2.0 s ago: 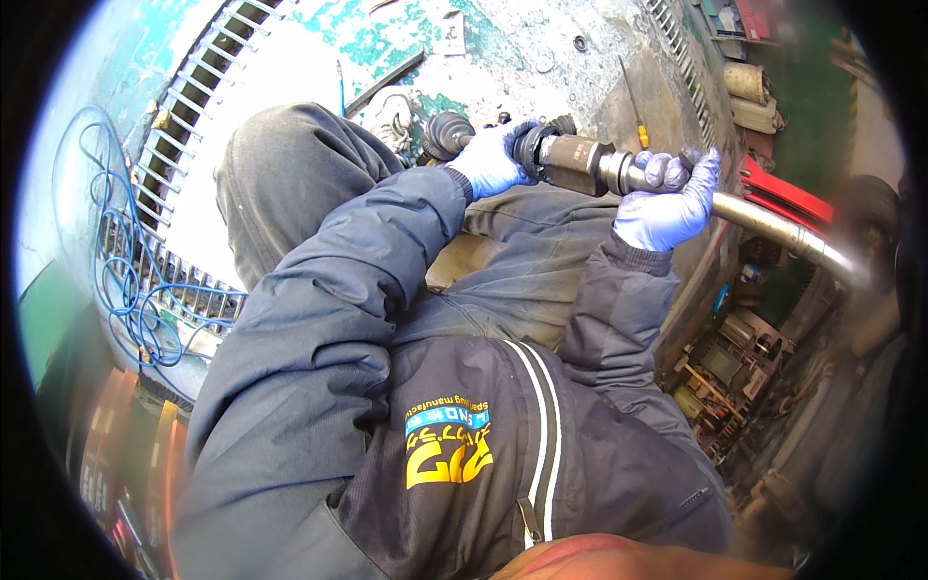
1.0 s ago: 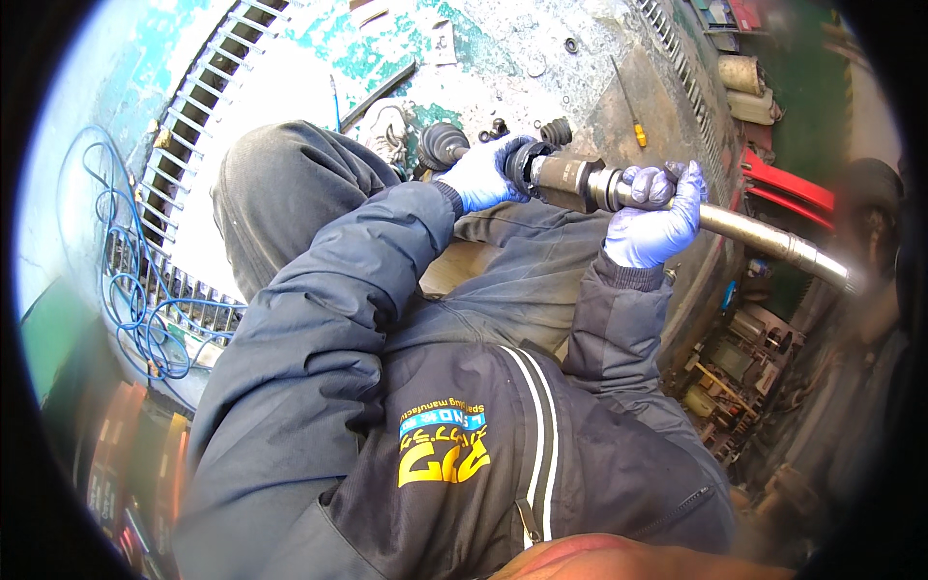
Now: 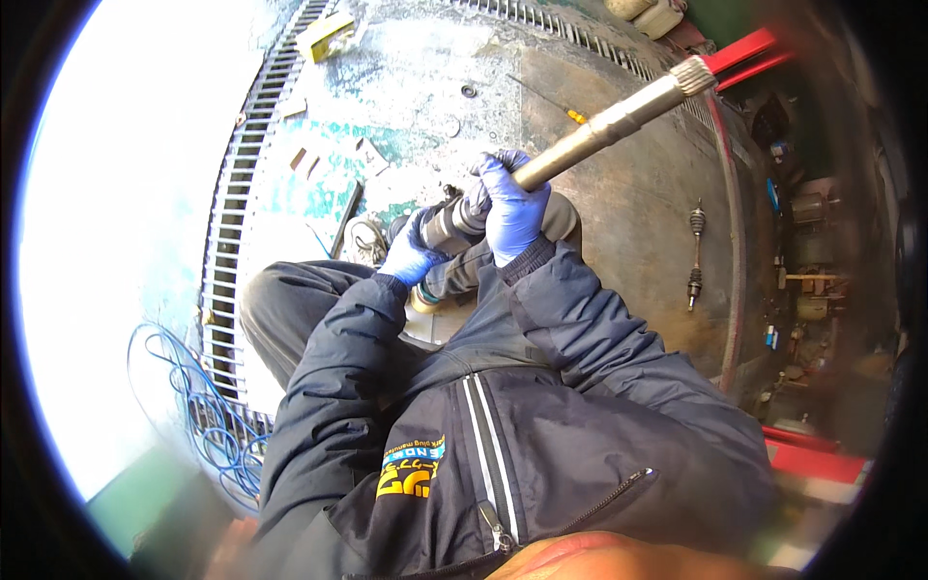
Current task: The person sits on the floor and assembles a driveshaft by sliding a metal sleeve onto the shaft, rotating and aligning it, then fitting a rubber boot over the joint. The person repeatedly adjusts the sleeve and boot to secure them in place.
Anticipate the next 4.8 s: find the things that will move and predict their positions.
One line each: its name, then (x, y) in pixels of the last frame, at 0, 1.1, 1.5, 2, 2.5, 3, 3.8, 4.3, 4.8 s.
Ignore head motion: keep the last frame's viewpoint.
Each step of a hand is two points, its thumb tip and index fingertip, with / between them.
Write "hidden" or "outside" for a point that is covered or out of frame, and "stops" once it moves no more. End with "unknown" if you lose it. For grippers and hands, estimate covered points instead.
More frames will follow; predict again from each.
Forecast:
metal driveshaft with joint sleeve and black rubber boots: (450, 226) (441, 235) (447, 227) (435, 230) (423, 238) (433, 218) (420, 218) (420, 215) (421, 209)
left hand: (456, 252)/(441, 208) (447, 255)/(435, 219) (447, 253)/(434, 214) (448, 248)/(432, 206) (444, 245)/(428, 206) (442, 245)/(426, 205) (433, 244)/(415, 203) (433, 243)/(416, 203) (434, 235)/(414, 197)
right hand: (483, 160)/(486, 166) (439, 175)/(448, 180) (467, 146)/(469, 162) (453, 186)/(461, 195) (386, 161)/(398, 166) (471, 141)/(474, 160) (406, 123)/(410, 136) (438, 160)/(446, 172) (423, 140)/(432, 150)

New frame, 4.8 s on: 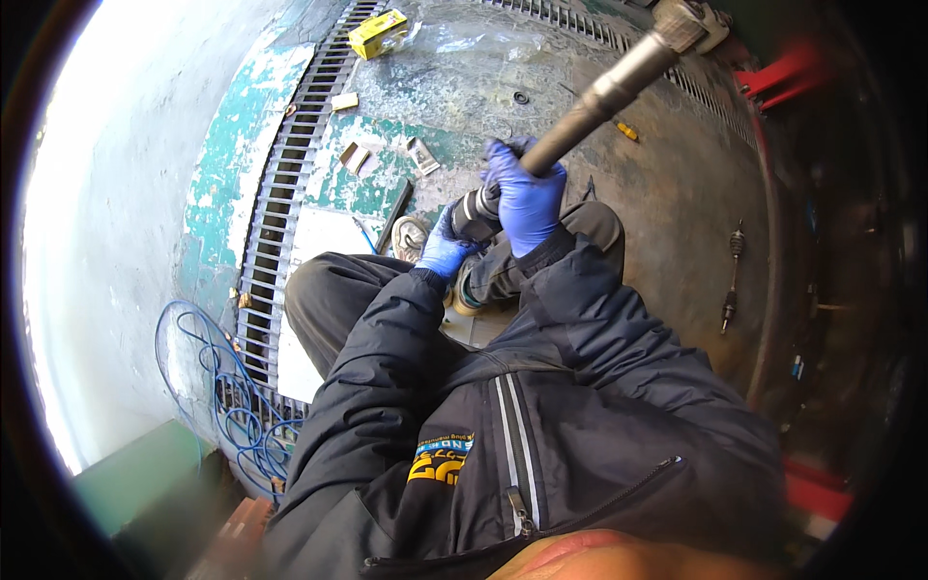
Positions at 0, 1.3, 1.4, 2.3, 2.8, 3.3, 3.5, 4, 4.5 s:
metal driveshaft with joint sleeve and black rubber boots: (477, 215) (494, 214) (496, 214) (497, 214) (494, 214) (506, 217) (504, 214) (502, 192) (496, 187)
left hand: (485, 240)/(468, 200) (499, 245)/(480, 203) (498, 246)/(483, 204) (500, 245)/(484, 202) (498, 243)/(478, 203) (507, 247)/(496, 202) (505, 247)/(502, 199) (492, 237)/(507, 201) (491, 231)/(501, 198)
right hand: (488, 149)/(496, 159) (530, 134)/(531, 148) (531, 136)/(531, 148) (533, 138)/(533, 146) (516, 158)/(524, 162) (525, 158)/(536, 170) (525, 152)/(536, 162) (516, 131)/(526, 130) (520, 124)/(528, 126)

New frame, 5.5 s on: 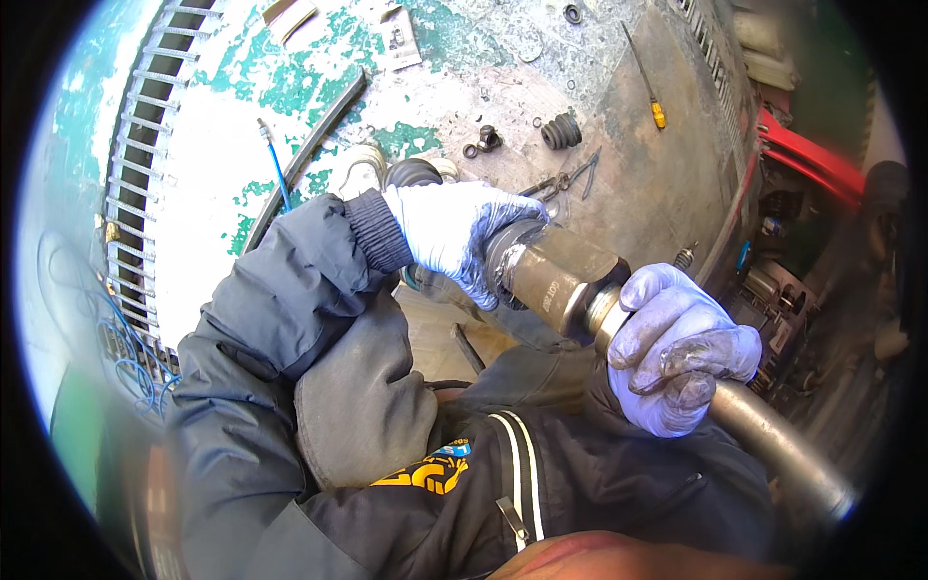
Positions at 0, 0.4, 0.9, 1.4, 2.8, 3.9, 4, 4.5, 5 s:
metal driveshaft with joint sleeve and black rubber boots: (557, 280) (558, 278) (551, 281) (548, 278) (525, 275) (529, 262) (525, 261) (515, 256) (516, 245)
left hand: (490, 310)/(550, 242) (502, 311)/(545, 232) (505, 310)/(534, 233) (505, 311)/(530, 231) (494, 304)/(526, 221) (514, 284)/(521, 205) (512, 285)/(519, 205) (509, 288)/(518, 205) (509, 275)/(518, 190)
right hand: (698, 395)/(687, 370) (701, 405)/(692, 377) (696, 411)/(693, 377) (694, 413)/(688, 373) (670, 411)/(664, 374) (697, 355)/(682, 329) (686, 353)/(675, 332) (666, 320)/(661, 313) (699, 230)/(677, 233)

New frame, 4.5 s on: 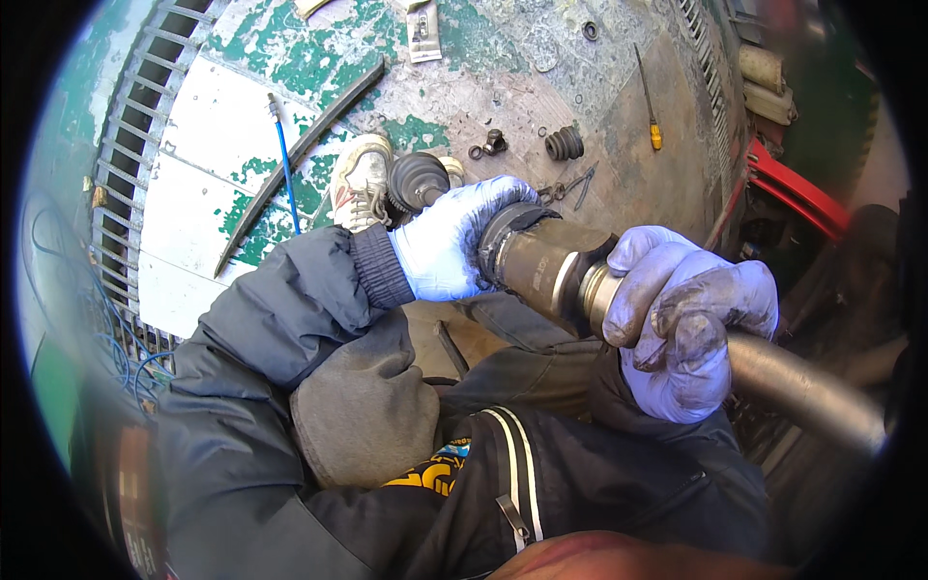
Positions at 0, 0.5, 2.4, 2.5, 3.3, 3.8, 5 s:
metal driveshaft with joint sleeve and black rubber boots: (551, 267) (549, 256) (572, 357) (572, 362) (552, 348) (641, 300) (533, 393)
left hand: (523, 293)/(541, 216) (523, 280)/(541, 202) (569, 342)/(555, 258) (574, 345)/(556, 258) (473, 258)/(496, 241) (491, 278)/(502, 254) (496, 381)/(490, 329)
right hand: (700, 332)/(690, 327) (724, 268)/(706, 267) (654, 366)/(658, 344) (657, 372)/(658, 350) (652, 474)/(632, 437) (665, 504)/(693, 430) (558, 567)/(577, 551)

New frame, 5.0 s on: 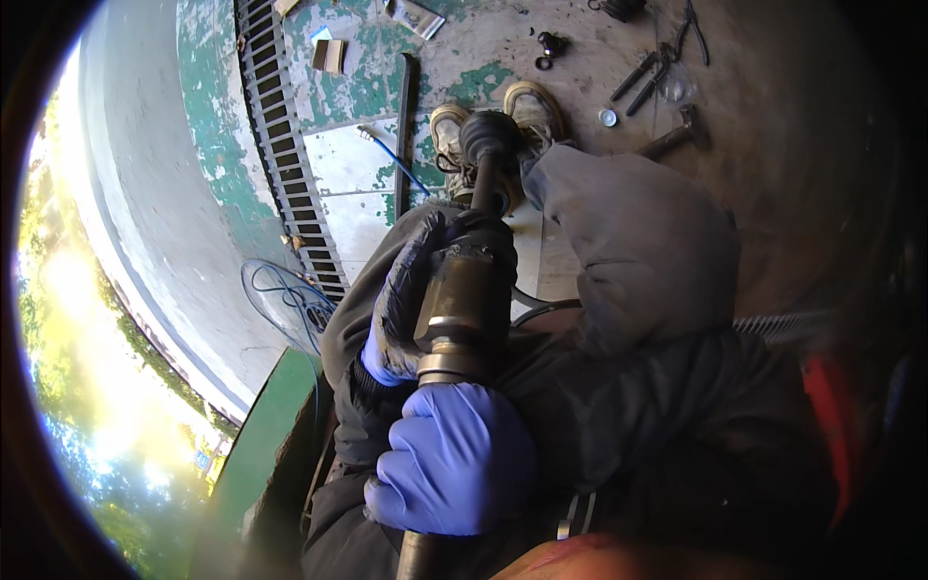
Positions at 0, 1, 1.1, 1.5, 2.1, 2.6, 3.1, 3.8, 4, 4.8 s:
metal driveshaft with joint sleeve and black rubber boots: (467, 302) (450, 300) (451, 298) (461, 291) (452, 291) (461, 293) (450, 294) (457, 299) (456, 301) (443, 298)
left hand: (481, 293)/(484, 240) (479, 344)/(446, 219) (477, 357)/(444, 216) (474, 366)/(438, 222) (435, 365)/(428, 218) (458, 361)/(435, 225) (421, 365)/(422, 225) (443, 365)/(427, 235) (441, 366)/(427, 236) (421, 363)/(422, 232)
right hand: (389, 485)/(387, 473) (449, 532)/(389, 506) (452, 472)/(401, 413) (472, 351)/(465, 248) (453, 342)/(462, 221) (456, 341)/(468, 224) (457, 341)/(463, 234) (493, 282)/(468, 225) (492, 282)/(469, 224) (482, 278)/(467, 233)

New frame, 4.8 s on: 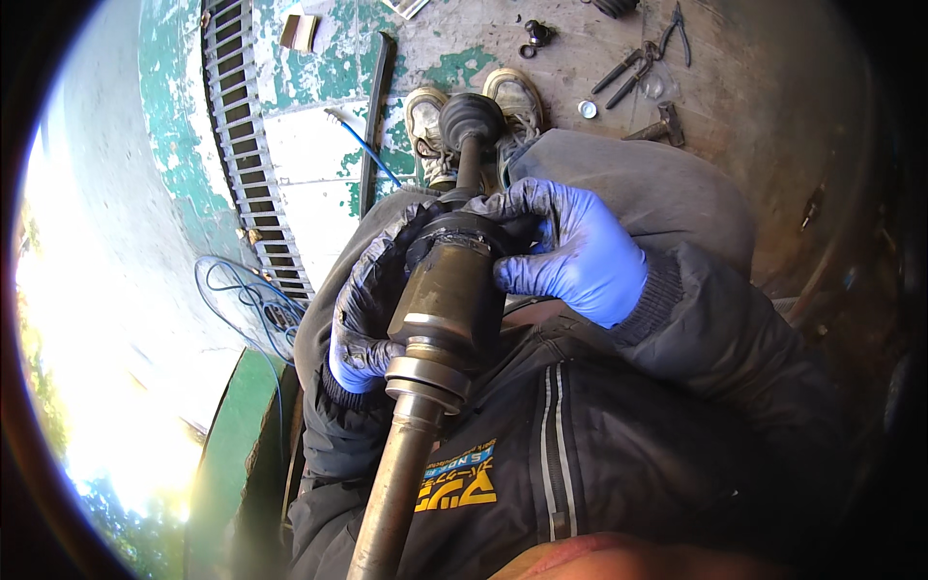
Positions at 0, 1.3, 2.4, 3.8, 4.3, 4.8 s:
left hand: (431, 373)/(420, 217) (433, 368)/(429, 222) (457, 354)/(443, 207) (460, 367)/(415, 190) (463, 365)/(437, 192) (463, 374)/(452, 221)
right hand: (493, 270)/(475, 218) (494, 291)/(480, 228) (476, 288)/(477, 230) (470, 255)/(464, 214) (483, 264)/(476, 212) (489, 273)/(473, 220)

